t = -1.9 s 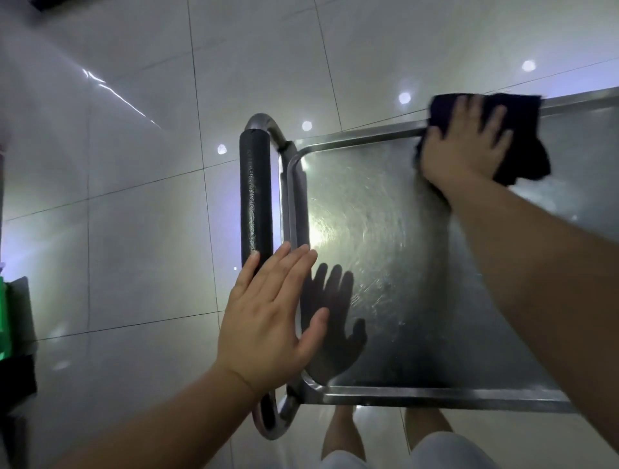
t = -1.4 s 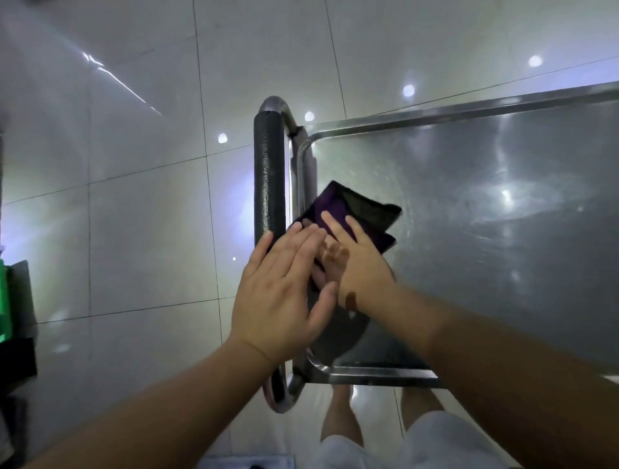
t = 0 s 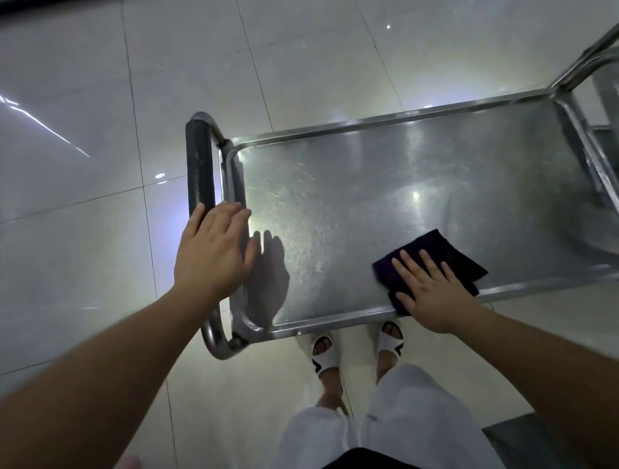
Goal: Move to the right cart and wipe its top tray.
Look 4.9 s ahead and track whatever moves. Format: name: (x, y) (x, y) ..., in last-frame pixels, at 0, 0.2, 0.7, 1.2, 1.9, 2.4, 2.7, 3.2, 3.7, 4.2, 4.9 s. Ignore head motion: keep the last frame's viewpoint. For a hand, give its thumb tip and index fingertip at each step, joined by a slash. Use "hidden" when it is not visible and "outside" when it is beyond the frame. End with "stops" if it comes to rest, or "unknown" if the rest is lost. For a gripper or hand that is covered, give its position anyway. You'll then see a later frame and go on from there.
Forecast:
dark purple cleaning cloth: (430, 263) (431, 262) (434, 262) (470, 259) (465, 232) (585, 169) (463, 171) (576, 126) (395, 144) (553, 112) (546, 154)
left hand: (255, 235)/(246, 212) (248, 242)/(246, 220) (364, 236)/(354, 215) (395, 209)/(380, 185) (394, 212)/(379, 187) stops
right hand: (397, 290)/(398, 257) (400, 289)/(399, 256) (394, 276)/(393, 243) (444, 283)/(442, 251) (438, 251)/(439, 221) (553, 162)/(571, 148) (433, 184)/(440, 160) (549, 119)/(565, 109) (375, 167)/(367, 145) (529, 113)/(536, 93) (518, 163)/(519, 143)

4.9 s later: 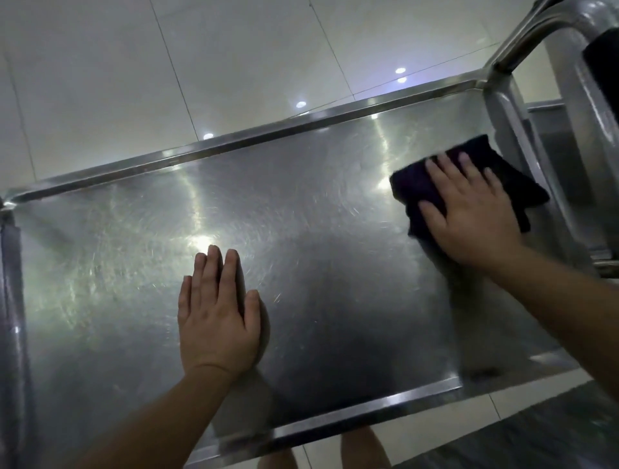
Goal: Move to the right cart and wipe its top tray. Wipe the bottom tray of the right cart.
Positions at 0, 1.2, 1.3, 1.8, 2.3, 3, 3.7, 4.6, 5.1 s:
dark purple cleaning cloth: (466, 184) (334, 151) (331, 204) (312, 245) (302, 286) (277, 456) outside outside outside
left hand: (248, 290)/(224, 252) (246, 288)/(223, 251) (246, 290)/(223, 252) (245, 289)/(222, 251) (231, 292)/(220, 256) (184, 396)/(188, 340) outside outside outside
right hand: (426, 199)/(434, 163) (288, 159)/(307, 122) (290, 227)/(298, 186) (271, 266)/(279, 226) (261, 314)/(265, 278) (263, 429)/(281, 452) outside outside outside

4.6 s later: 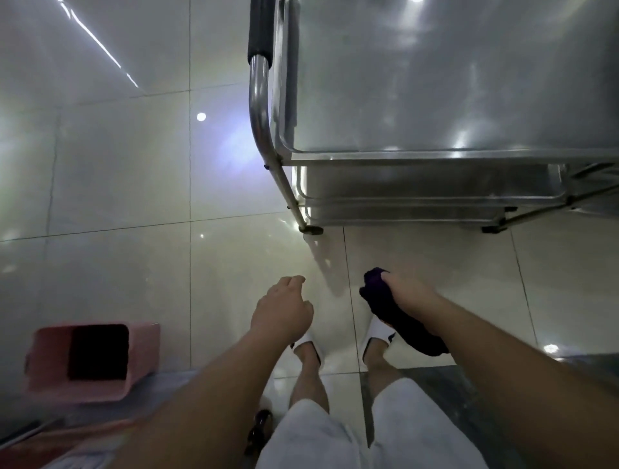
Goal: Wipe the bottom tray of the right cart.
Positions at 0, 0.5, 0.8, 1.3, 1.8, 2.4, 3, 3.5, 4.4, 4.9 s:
dark purple cleaning cloth: (399, 315) (364, 272) (357, 232) (332, 184) (320, 187) (390, 154) (318, 152) (385, 183) (390, 185) (434, 185)
left hand: (304, 299)/(301, 274) (303, 263)/(295, 249) (299, 223)/(284, 211) (294, 185)/(291, 186) (291, 183)/(290, 190) (291, 184)/(288, 191) (290, 183)/(286, 192) (291, 185)/(286, 190) stops
right hand: (382, 274)/(380, 295) (354, 241)/(356, 259) (348, 203)/(353, 219) (320, 171)/(328, 178) (295, 189)/(291, 176) (373, 146)/(377, 140) (298, 151)/(305, 139) (364, 178)/(373, 162) (370, 183)/(375, 166) (412, 180)/(421, 164)

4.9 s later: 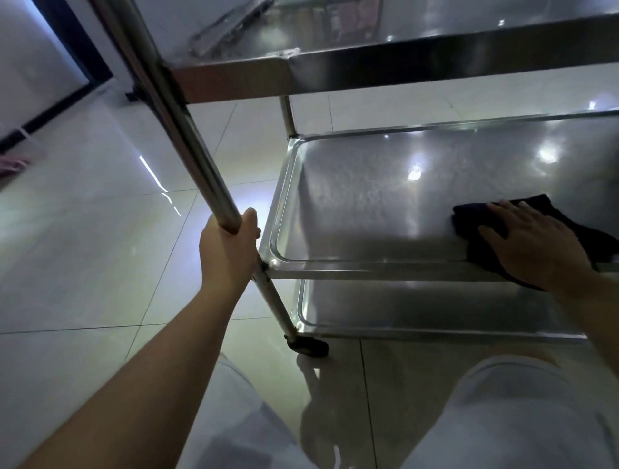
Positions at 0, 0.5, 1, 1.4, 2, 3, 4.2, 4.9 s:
dark purple cleaning cloth: (530, 234) (533, 233) (530, 230) (586, 229) outside outside outside (615, 264)
left hand: (247, 215)/(247, 226) (374, 290)/(375, 271) (447, 237)/(432, 228) (449, 241)/(433, 223) (452, 241)/(431, 224) (450, 244)/(431, 226) (459, 243)/(434, 228) (445, 245)/(432, 229)
right hand: (481, 226)/(490, 204) (483, 223)/(491, 201) (488, 224)/(493, 209) (544, 225)/(540, 201) (606, 193)/(615, 186) outside outside (578, 251)/(578, 252)

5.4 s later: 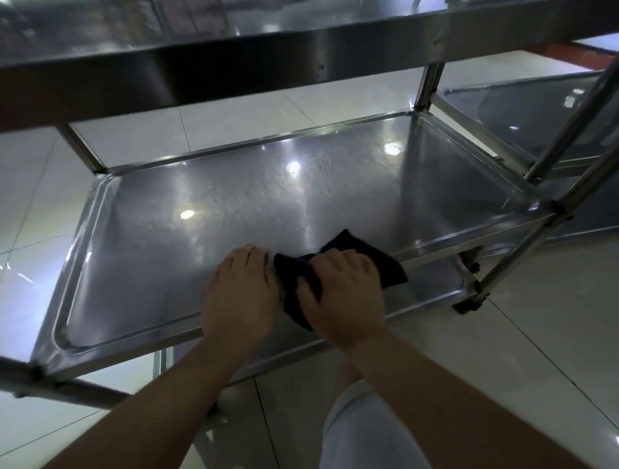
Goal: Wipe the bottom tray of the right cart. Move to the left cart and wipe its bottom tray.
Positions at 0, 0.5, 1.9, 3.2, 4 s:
dark purple cleaning cloth: (337, 273) (418, 250) hidden hidden outside
right hand: (306, 278)/(318, 277) (392, 242)/(407, 250) unknown

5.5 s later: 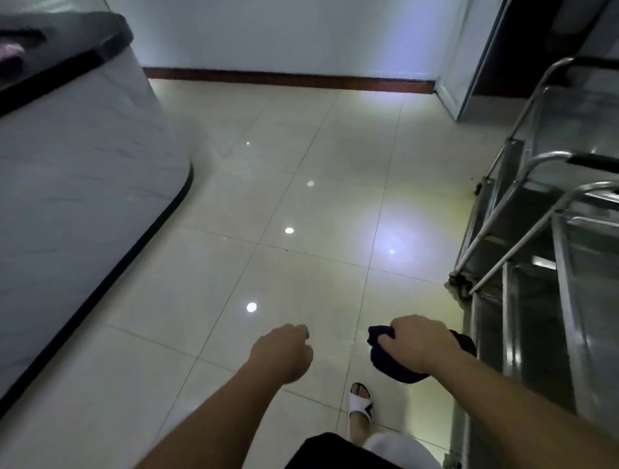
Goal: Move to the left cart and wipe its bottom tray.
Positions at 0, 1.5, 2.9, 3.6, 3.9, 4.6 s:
dark purple cleaning cloth: (406, 356) (491, 242) (482, 249) (516, 274) (514, 281) (564, 309)
left hand: (309, 342)/(306, 331) (454, 175)/(456, 180) (482, 220)/(483, 227) (517, 250)/(516, 248) (526, 251)/(522, 249) (528, 249)/(519, 249)
right hand: (379, 330)/(397, 343) (506, 228)/(494, 243) (497, 249)/(482, 251) (525, 268)/(517, 276) (513, 266)/(515, 274) (565, 290)/(578, 299)

